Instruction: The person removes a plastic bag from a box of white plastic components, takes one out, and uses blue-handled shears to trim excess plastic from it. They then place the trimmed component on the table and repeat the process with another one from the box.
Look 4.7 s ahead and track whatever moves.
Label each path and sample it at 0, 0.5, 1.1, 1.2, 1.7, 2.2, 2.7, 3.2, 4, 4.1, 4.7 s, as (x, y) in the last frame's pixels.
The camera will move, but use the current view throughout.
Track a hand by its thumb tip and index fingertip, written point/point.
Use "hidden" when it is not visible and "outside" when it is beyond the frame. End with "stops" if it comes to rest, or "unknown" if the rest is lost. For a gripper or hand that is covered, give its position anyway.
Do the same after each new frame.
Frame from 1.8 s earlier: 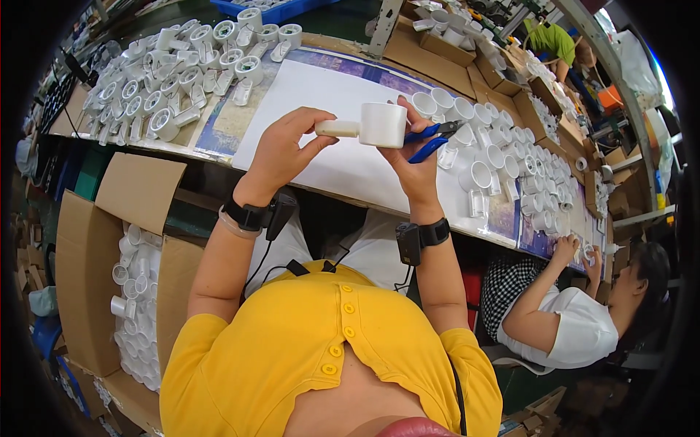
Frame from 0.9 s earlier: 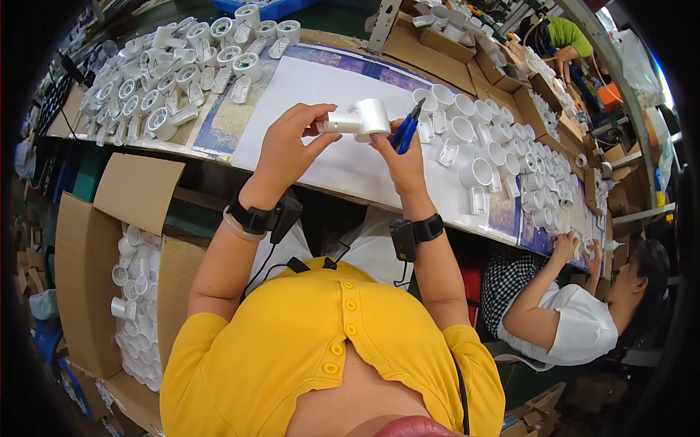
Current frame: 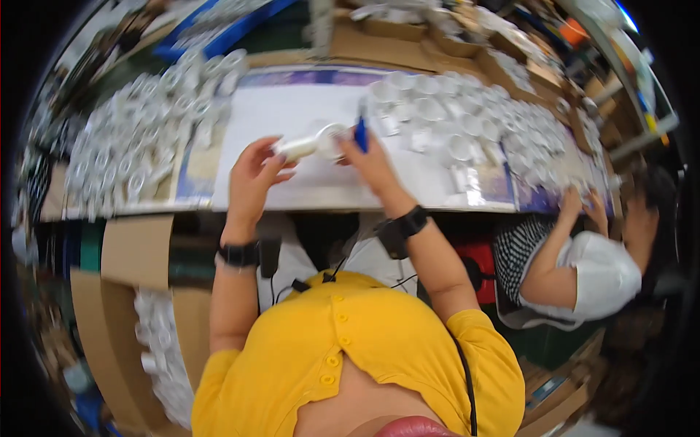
blue-handled shears: (361, 131) (355, 181) (428, 202) (433, 200) (451, 197) (366, 182) (359, 189) (357, 184) (313, 165) (314, 167) (306, 180)
white plastic fan housing: (322, 142) (348, 158) (415, 163) (419, 162) (411, 163) stops
white plastic fan housing: hidden hidden hidden hidden hidden hidden hidden (123, 285) (260, 170) (262, 169) (262, 183)
left hand: (280, 155)/(280, 139) (336, 194)/(339, 164) (340, 215)/(337, 171) (332, 217)/(325, 171) (254, 248)/(241, 217) (136, 293)/(128, 294) (154, 294)/(147, 284) (122, 296)/(97, 283) (260, 182)/(243, 144) (260, 182)/(245, 145) (206, 172)/(246, 147)
right hand: (339, 138)/(345, 137) (334, 196)/(349, 167) (415, 207)/(421, 189) (425, 204)/(431, 188) (432, 201)/(438, 181) (354, 192)/(356, 171) (351, 197)/(355, 178) (340, 196)/(339, 182) (301, 178)/(300, 172) (301, 178)/(298, 175) (299, 188)/(288, 188)

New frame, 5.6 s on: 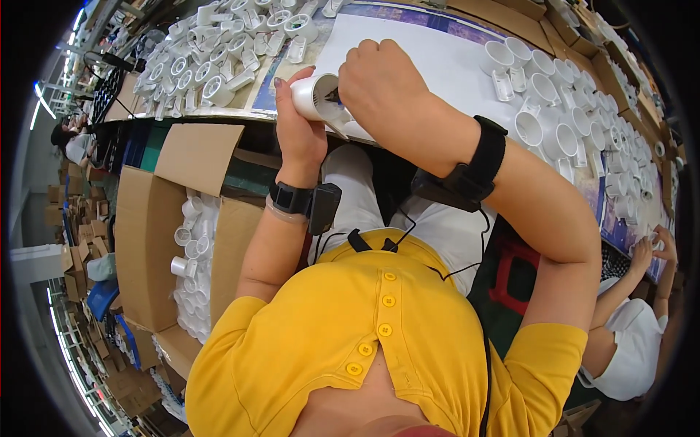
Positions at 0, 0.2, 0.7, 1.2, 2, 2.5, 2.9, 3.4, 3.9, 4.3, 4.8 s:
blue-handled shears: (334, 96) (332, 99) hidden hidden hidden hidden (311, 95) (385, 93) (388, 96) (421, 92) (433, 83)
white plastic fan housing: (318, 101) (317, 102) (308, 102) (303, 101) (301, 102) (299, 102) (286, 102) (300, 103) (345, 110) (376, 101) (367, 95)
left hand: (276, 84)/(311, 70) (276, 85)/(311, 70) (273, 84)/(308, 71) (268, 86)/(302, 73) (266, 88)/(299, 73) (265, 90)/(296, 74) (253, 95)/(279, 76) (254, 89)/(287, 73) (313, 86)/(321, 66) (328, 93)/(352, 93) (366, 125)/(372, 104)
right hand: (379, 101)/(372, 89) (378, 106)/(371, 96) (369, 110)/(359, 101) (368, 109)/(351, 95) (358, 108)/(343, 95) (346, 122)/(333, 103) (339, 107)/(342, 94) (376, 114)/(383, 104) (360, 115)/(364, 101) (408, 83)/(393, 87) (421, 77)/(406, 83)

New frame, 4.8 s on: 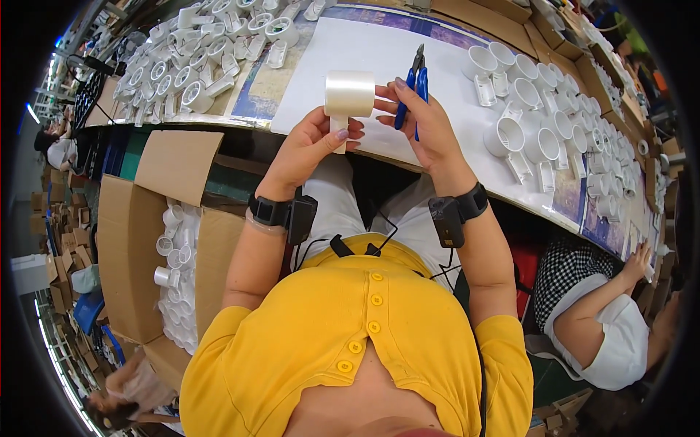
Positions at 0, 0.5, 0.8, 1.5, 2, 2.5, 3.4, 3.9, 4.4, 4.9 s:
blue-handled shears: (415, 87) (415, 87) (411, 85) (417, 71) (401, 84) (419, 86) (420, 99) (417, 101) (414, 96) (410, 92)
white plastic fan housing: (348, 101) (341, 99) (348, 103) (348, 106) (346, 106) (360, 111) (370, 111) (367, 110) (365, 107) (362, 105)
left hand: (346, 131)/(352, 109) (349, 133)/(343, 104) (352, 137)/(349, 111) (355, 140)/(351, 116) (353, 138)/(353, 116) (332, 128)/(334, 106) (348, 132)/(339, 104) (345, 128)/(338, 108) stops
right hand: (403, 81)/(387, 87) (393, 91)/(386, 90) (384, 92)/(385, 85) (388, 76)/(395, 71) (371, 94)/(377, 82) (393, 88)/(393, 86) (400, 100)/(388, 96) (405, 98)/(388, 96) (391, 100)/(388, 94) (389, 95)/(386, 90)

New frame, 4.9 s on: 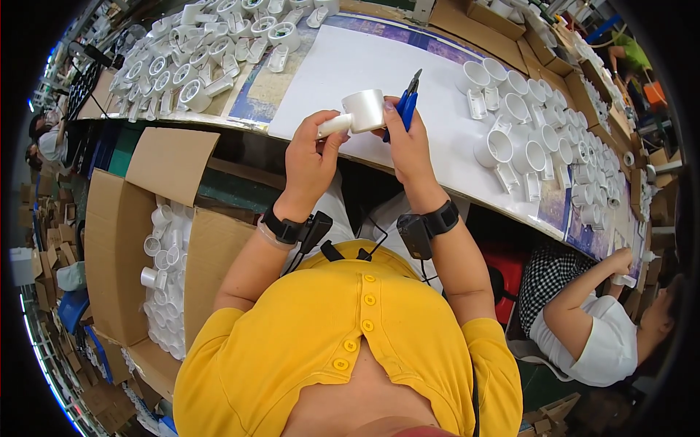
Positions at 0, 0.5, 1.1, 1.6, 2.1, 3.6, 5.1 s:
blue-handled shears: (407, 104) (406, 106) (410, 95) (371, 81) (350, 106) (372, 83) (378, 128)
white plastic fan housing: (359, 114) (359, 114) (348, 109) outside (510, 12) (507, 45) (507, 45)
left hand: (341, 131)/(335, 116) (341, 132)/(336, 117) (329, 122)/(324, 104) outside (504, 7)/(511, 5) (96, 239)/(97, 227) (288, 174)/(294, 110)
right hand: (387, 105)/(383, 101) (386, 108)/(383, 103) (388, 100)/(391, 95) (366, 87)/(380, 78) (355, 112)/(363, 92) (370, 94)/(378, 77) (375, 133)/(357, 137)

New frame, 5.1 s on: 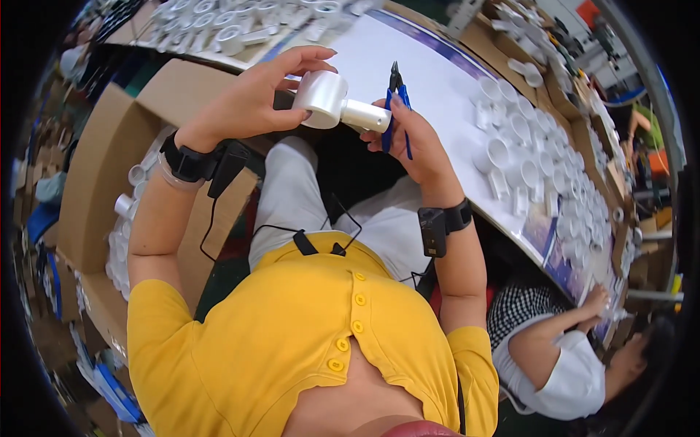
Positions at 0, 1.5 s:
blue-handled shears: (395, 101) (417, 130)
white plastic fan housing: (334, 104) (385, 98)
left hand: (305, 108)/(332, 53) (378, 80)/(373, 72)
right hand: (392, 101)/(373, 105) (422, 117)/(392, 111)

